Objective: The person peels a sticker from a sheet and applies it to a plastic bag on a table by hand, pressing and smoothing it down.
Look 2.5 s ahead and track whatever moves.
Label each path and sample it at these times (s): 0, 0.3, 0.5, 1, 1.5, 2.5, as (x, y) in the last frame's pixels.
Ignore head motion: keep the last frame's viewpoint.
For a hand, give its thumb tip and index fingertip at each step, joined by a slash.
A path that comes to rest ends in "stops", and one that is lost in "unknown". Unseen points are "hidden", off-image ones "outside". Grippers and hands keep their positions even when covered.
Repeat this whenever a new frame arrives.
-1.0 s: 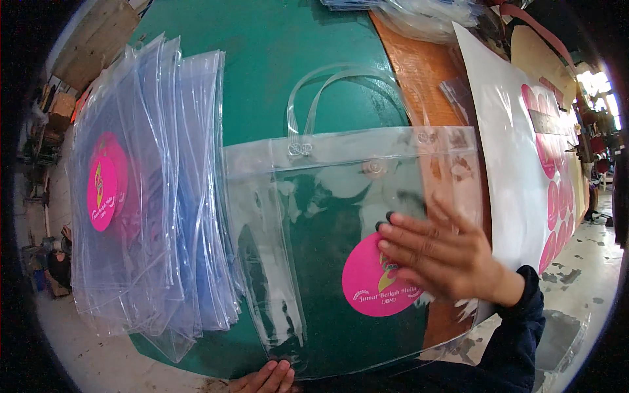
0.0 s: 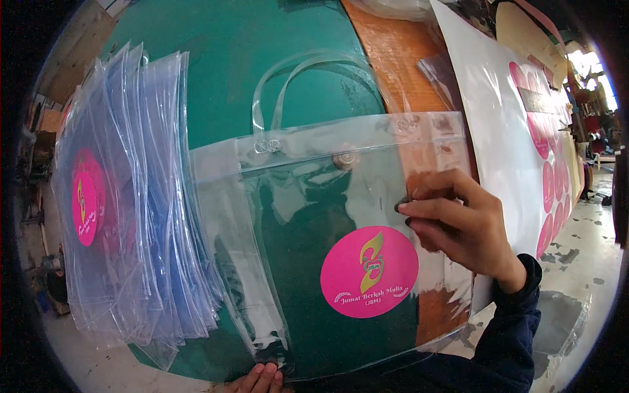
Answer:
clear plastic tote bag with round pink sticker: (339, 241) (339, 241) (339, 241) (339, 241) (348, 230) (340, 186)
left hand: (287, 392)/(280, 375) (280, 388)/(277, 373) (281, 385)/(277, 369) (283, 383)/(266, 363) (265, 343)/(222, 302) (337, 349)/(351, 309)
right hand: (418, 228)/(412, 209) (414, 225)/(410, 208) (416, 220)/(409, 206) (428, 188)/(421, 178) (443, 136)/(448, 99) (501, 75)/(494, 48)

